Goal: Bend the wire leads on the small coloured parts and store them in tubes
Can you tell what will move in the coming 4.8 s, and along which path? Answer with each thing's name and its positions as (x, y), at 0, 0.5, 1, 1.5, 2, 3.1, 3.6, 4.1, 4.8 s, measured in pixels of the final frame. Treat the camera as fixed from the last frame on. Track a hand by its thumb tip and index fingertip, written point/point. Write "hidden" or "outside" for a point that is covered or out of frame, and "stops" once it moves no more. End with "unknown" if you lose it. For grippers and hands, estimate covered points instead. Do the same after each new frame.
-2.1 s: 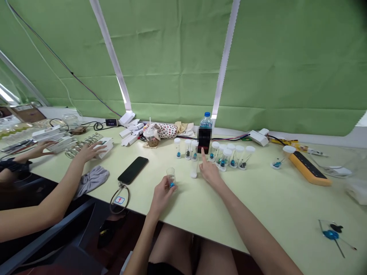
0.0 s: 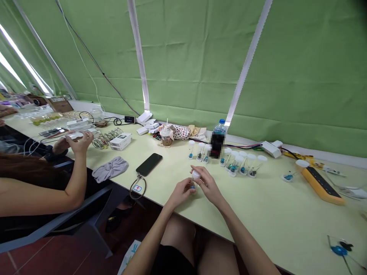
clear plastic tube with blue part inside: (194, 184) (193, 186) (193, 185) (194, 187) hidden (187, 157) stops
white tube cap: (196, 175) (194, 176) (194, 176) hidden hidden (187, 150) stops
small blue part with wire leads: (339, 251) (339, 251) (339, 251) (339, 251) (339, 251) (343, 249) (322, 236) (296, 222) (236, 201)
left hand: (196, 189)/(195, 187) (194, 181)/(195, 171) (196, 180)/(199, 180) (189, 173)/(199, 173) (197, 171)/(201, 175) (188, 164)/(186, 159) (189, 175)/(184, 168) (190, 182)/(188, 175) (189, 185)/(189, 181)
right hand: (197, 178)/(192, 167) (198, 178)/(191, 169) (200, 178)/(190, 171) (196, 179)/(191, 173) (196, 179)/(193, 173) (335, 246)/(338, 236) (342, 234)/(343, 237) (298, 220)/(302, 225) (234, 200)/(239, 202)

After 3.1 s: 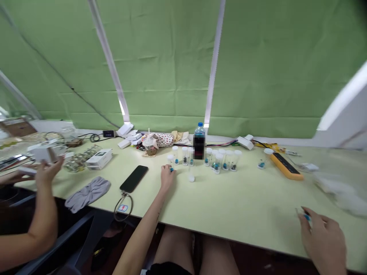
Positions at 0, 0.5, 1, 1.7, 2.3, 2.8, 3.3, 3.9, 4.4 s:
small blue part with wire leads: (307, 217) (294, 210) (273, 204) (223, 198) (220, 203) (220, 203) (220, 203) hidden hidden
left hand: (174, 171)/(171, 167) (176, 182)/(169, 176) (177, 190)/(175, 183) (176, 193)/(176, 188) (145, 171)/(126, 169) (185, 195)/(185, 188) (223, 209)/(217, 202) (190, 198)/(197, 198) (191, 199)/(196, 201)
right hand: (299, 216)/(301, 207) (303, 205)/(305, 206) (272, 202)/(276, 205) (219, 197)/(224, 198) (274, 203)/(285, 194) (250, 207)/(255, 197) (237, 198)/(234, 190) (243, 199)/(239, 198) (242, 198)/(238, 198)

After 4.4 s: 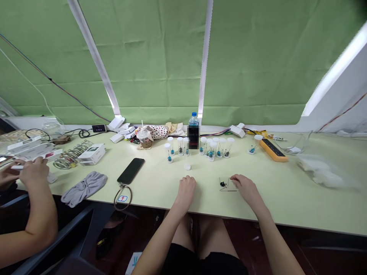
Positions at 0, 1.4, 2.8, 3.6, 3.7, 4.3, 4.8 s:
small black part with wire leads: (222, 184) (198, 183) stops
thin metal wire lead: (228, 182) (217, 178) (217, 178) (217, 178) (217, 178) (217, 177) (206, 180)
left hand: (188, 185)/(193, 186) (182, 189)/(189, 187) (192, 190)/(191, 185) (189, 165)/(187, 157) (188, 165)/(187, 156) (188, 171)/(184, 159) (192, 191)/(190, 183)
right hand: (235, 181)/(231, 182) (199, 186)/(196, 183) (204, 174)/(200, 177) (196, 152)/(192, 156) (193, 153)/(188, 155) (219, 175)/(215, 172) (209, 176)/(209, 179)

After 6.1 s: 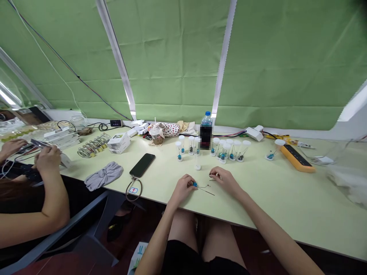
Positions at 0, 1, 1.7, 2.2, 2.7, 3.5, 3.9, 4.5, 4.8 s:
small blue part with wire leads: (195, 184) (191, 179) (188, 178) (191, 179) (193, 178) (196, 183) (196, 184) (198, 187) (198, 187)
thin metal wire lead: (209, 192) (208, 192) (194, 174) (194, 174) (195, 174) (198, 179) hidden hidden hidden
left hand: (197, 188)/(196, 186) (193, 183)/(194, 179) (190, 182)/(191, 178) (195, 182)/(197, 181) (196, 182)/(197, 181) (196, 182)/(201, 180) (198, 184)/(201, 183) (198, 187)/(200, 185) (199, 189)/(200, 185)
right hand: (213, 175)/(212, 177) (206, 185)/(205, 188) (200, 173)/(199, 174) (199, 175)/(199, 176) (197, 177)/(197, 175) (201, 174)/(200, 176) (200, 175)/(200, 177) stops

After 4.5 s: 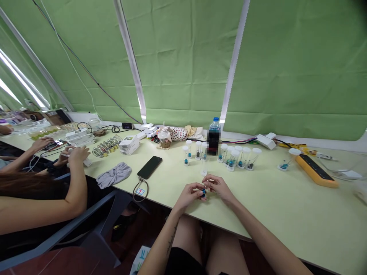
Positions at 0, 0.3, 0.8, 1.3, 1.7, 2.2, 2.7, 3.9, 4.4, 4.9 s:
small blue part with wire leads: (204, 192) (204, 193) (199, 186) (197, 185) (197, 185) (197, 186) (197, 185) (211, 187) stops
thin metal wire lead: hidden hidden (198, 177) (194, 176) (194, 176) (194, 177) (195, 177) (210, 177) stops
left hand: (204, 193)/(206, 190) (205, 194)/(206, 191) (200, 187)/(200, 185) (199, 186)/(199, 184) (200, 187)/(201, 186) (200, 188)/(201, 186) (200, 188)/(201, 187) (212, 187)/(215, 188) stops
right hand: (205, 182)/(204, 183) (205, 183)/(205, 184) (223, 179)/(221, 182) (225, 190)/(221, 190) (218, 192)/(217, 195) (227, 184)/(224, 186) (234, 188)/(227, 189) (224, 193)/(222, 195) stops

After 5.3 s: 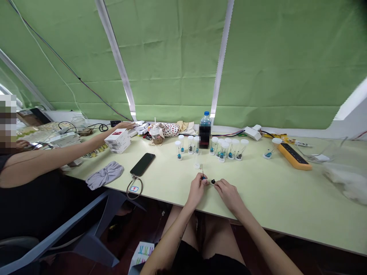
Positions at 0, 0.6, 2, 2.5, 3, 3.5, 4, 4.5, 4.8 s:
thin metal wire lead: (202, 170) (198, 167) (199, 171) (197, 177) (195, 173) (196, 175) (194, 174) (195, 178) (196, 178)
left hand: (205, 179)/(207, 180) (203, 177)/(204, 174) (200, 181)/(203, 180) (201, 184)/(202, 188) (198, 180)/(198, 183) (199, 181)/(200, 185) (197, 182)/(198, 185) (198, 184)/(199, 188) (198, 184)/(199, 188)
right hand: (216, 185)/(215, 188) (215, 183)/(214, 185) (213, 186)/(206, 183) (207, 185)/(206, 191) (213, 191)/(204, 182) (211, 186)/(210, 191) (212, 190)/(202, 184) (211, 191)/(204, 188) (207, 188)/(202, 190)

